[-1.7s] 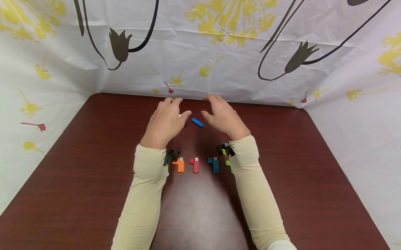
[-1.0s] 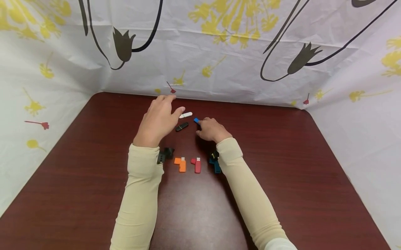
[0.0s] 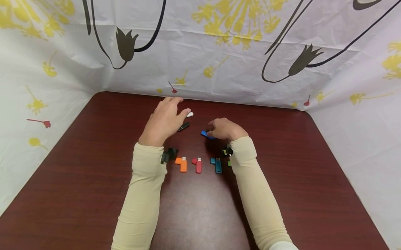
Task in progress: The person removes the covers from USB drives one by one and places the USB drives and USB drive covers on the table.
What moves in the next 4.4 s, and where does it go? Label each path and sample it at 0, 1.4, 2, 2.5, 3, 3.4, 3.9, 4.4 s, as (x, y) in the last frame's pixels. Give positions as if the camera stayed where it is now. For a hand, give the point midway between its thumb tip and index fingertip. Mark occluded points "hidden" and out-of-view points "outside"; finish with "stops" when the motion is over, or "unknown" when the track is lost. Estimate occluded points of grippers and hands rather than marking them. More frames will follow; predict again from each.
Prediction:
blue USB drive: (209, 136) (210, 122) (209, 116) (211, 110) (212, 111) (212, 111) (225, 110) (221, 123)
blue USB cover: (204, 133) (204, 120) (199, 116) (201, 110) (202, 111) (202, 111) (184, 106) (195, 110)
left hand: (190, 106) (203, 117) (206, 118) (207, 113) (208, 113) (208, 113) (191, 107) (201, 112)
right hand: (210, 132) (214, 123) (209, 118) (210, 113) (211, 113) (212, 113) (229, 112) (228, 128)

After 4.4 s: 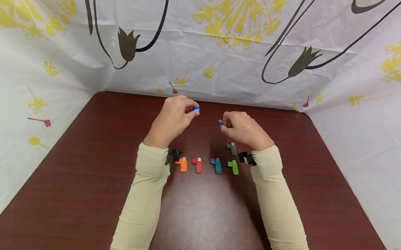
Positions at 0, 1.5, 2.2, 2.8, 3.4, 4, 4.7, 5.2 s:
blue USB drive: (222, 123) hidden (218, 147) stops
blue USB cover: (197, 110) (203, 113) (208, 117) (214, 131) (214, 142) stops
left hand: (202, 112) (208, 115) (213, 121) (218, 134) (218, 145) (216, 146) (218, 138) (205, 117)
right hand: (228, 128) (219, 148) (224, 139) (236, 127) stops

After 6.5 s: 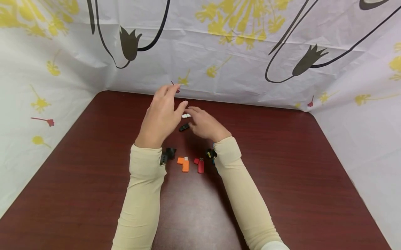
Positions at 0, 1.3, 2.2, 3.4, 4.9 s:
black USB drive: (186, 126) (193, 139) (206, 115) (210, 113) (215, 117)
black USB cover: (181, 129) (188, 139) (197, 115) stops
left hand: (187, 94) (192, 95) (200, 116) (206, 114) (203, 114)
right hand: (190, 116) (199, 138) (206, 117) (210, 114) (221, 119)

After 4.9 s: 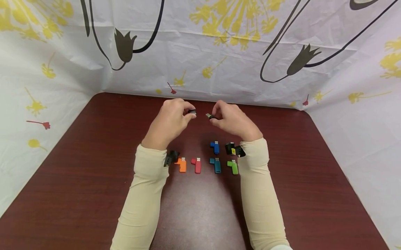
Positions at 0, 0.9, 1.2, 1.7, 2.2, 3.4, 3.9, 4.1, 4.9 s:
black USB drive: (211, 117) hidden hidden hidden (199, 147) stops
black USB cover: (193, 112) (192, 112) (193, 113) (192, 112) (192, 112) hidden (196, 143) stops
left hand: (198, 114) (198, 114) (198, 115) (198, 115) (198, 114) (198, 144) (199, 143) (199, 142) (179, 107)
right hand: (217, 119) (204, 145) (202, 148) (202, 147) (205, 131) (221, 112) stops

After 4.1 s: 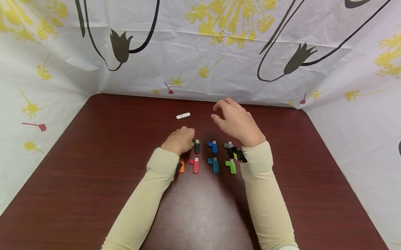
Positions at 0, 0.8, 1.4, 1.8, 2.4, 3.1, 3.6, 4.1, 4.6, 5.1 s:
white USB drive: (185, 115) (185, 115) (185, 115) (185, 115) (185, 115) (186, 120) (189, 124) (190, 116) (189, 113) (192, 111)
white USB cover: (179, 117) (179, 117) (179, 117) (179, 117) hidden hidden (182, 124) (183, 116) (179, 112) (181, 112)
left hand: (197, 142) (176, 107) (179, 104) (179, 103) (182, 103) (183, 104) (182, 104) (183, 104) (186, 113) (187, 113)
right hand: (217, 113) (217, 112) (207, 106) (197, 108) (189, 115) (190, 121) (195, 124) (193, 117) (193, 114) (195, 112)

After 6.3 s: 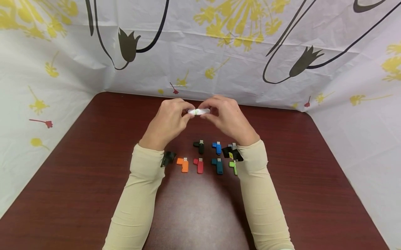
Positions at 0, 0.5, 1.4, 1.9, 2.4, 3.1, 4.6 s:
white USB drive: (203, 111) (204, 112) (207, 116) hidden hidden hidden (187, 148)
white USB cover: (192, 112) (193, 112) (181, 108) (184, 108) (185, 109) (185, 109) (177, 126)
left hand: (198, 112) (198, 112) (188, 108) (191, 109) (191, 110) (191, 110) (182, 127)
right hand: (203, 113) (205, 114) (211, 117) (193, 136) (186, 146) (185, 148) (238, 105)

